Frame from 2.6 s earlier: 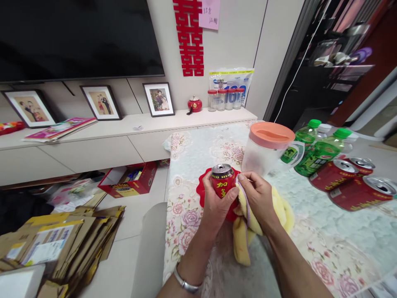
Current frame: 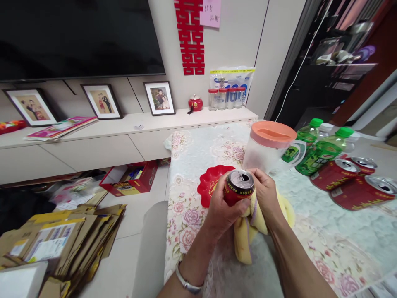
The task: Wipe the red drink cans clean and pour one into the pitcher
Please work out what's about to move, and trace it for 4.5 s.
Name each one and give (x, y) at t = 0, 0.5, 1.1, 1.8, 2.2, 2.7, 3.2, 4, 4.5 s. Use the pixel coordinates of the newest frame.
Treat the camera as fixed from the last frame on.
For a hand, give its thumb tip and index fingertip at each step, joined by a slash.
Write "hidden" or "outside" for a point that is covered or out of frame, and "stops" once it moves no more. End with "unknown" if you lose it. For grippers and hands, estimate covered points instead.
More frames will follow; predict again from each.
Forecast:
red drink can with black rim: (238, 189) (224, 183) (214, 180) (214, 177) (210, 178) (227, 183) (254, 190) outside outside
yellow cloth: (257, 220) (258, 221) (256, 216) (258, 216) (258, 213) (258, 228) (258, 228) (277, 208) (283, 209)
left hand: (249, 200)/(237, 174) (230, 186)/(218, 171) (218, 177)/(209, 169) (226, 180)/(207, 169) (221, 178)/(206, 171) (240, 188)/(219, 173) (258, 201)/(233, 178) (272, 224)/(274, 203) (275, 225)/(275, 203)
right hand: (244, 170)/(243, 177) (236, 176)/(236, 184) (240, 172)/(239, 178) (223, 186)/(225, 194) (272, 178)/(264, 172) (245, 190)/(252, 166) (247, 191)/(266, 154) outside outside

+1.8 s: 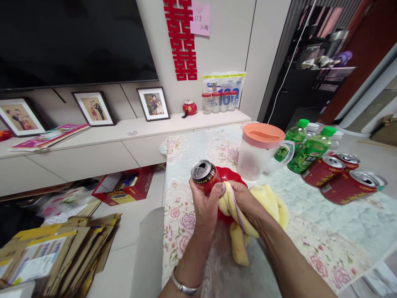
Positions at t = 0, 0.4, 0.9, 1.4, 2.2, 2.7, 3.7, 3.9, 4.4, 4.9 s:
red drink can with black rim: (208, 180) (205, 180) (222, 184) (244, 189) (395, 214) (382, 205) (385, 209) stops
yellow cloth: (253, 215) (254, 212) (255, 228) (255, 228) (267, 205) (267, 205) (268, 207) (258, 204) (272, 221) (272, 221)
left hand: (220, 182)/(202, 172) (215, 180)/(200, 174) (234, 189)/(214, 175) (251, 201)/(227, 179) (266, 222)/(268, 201) (269, 223)/(268, 202) (268, 232)/(271, 207) (275, 244)/(285, 234) (214, 188)/(204, 167) (212, 191)/(209, 170)
right hand: (217, 188)/(220, 196) (264, 177)/(256, 172) (238, 191)/(245, 167) (240, 191)/(256, 155) (396, 206)/outside (385, 199)/outside (353, 227)/(360, 212) (276, 195)/(270, 185) (250, 186)/(248, 178) (247, 196)/(245, 171)

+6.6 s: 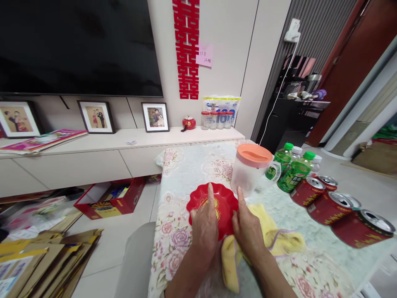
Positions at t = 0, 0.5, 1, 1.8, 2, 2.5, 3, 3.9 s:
translucent plastic pitcher: (250, 171) (250, 171) (250, 171) (236, 152) (214, 146) (171, 177) (171, 186) (175, 180)
orange pitcher lid: (254, 154) (254, 154) (252, 155) (249, 136) (227, 130) (177, 155) (178, 165) (238, 171)
right hand: (239, 214)/(238, 188) (237, 211)/(231, 203) (262, 156)/(259, 154) (246, 136)/(253, 142) (226, 130)/(231, 135) (175, 153)/(180, 154) (174, 161)/(178, 162) (234, 167)/(238, 166)

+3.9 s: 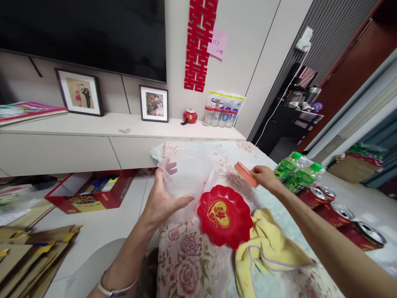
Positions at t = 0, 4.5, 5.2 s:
red drink can with black rim: (362, 236) (368, 246) (365, 237)
translucent plastic pitcher: (189, 182) (272, 260) (281, 258)
orange pitcher lid: (246, 175) (263, 191) (263, 191)
left hand: (194, 194)/(171, 162) outside/(251, 237) outside/(255, 228)
right hand: (244, 171)/(246, 170) (348, 237)/(368, 244) (354, 256)/(345, 212)

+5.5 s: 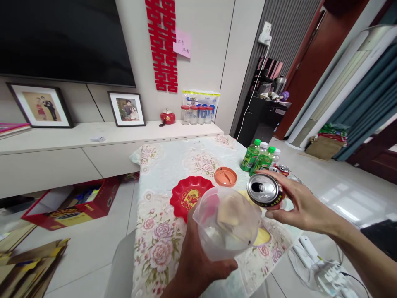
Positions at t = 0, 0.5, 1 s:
red drink can with black rim: (266, 190) (257, 197) (250, 205)
right hand: (263, 209)/(257, 173) (265, 204)/(238, 181) (260, 205)/(232, 193)

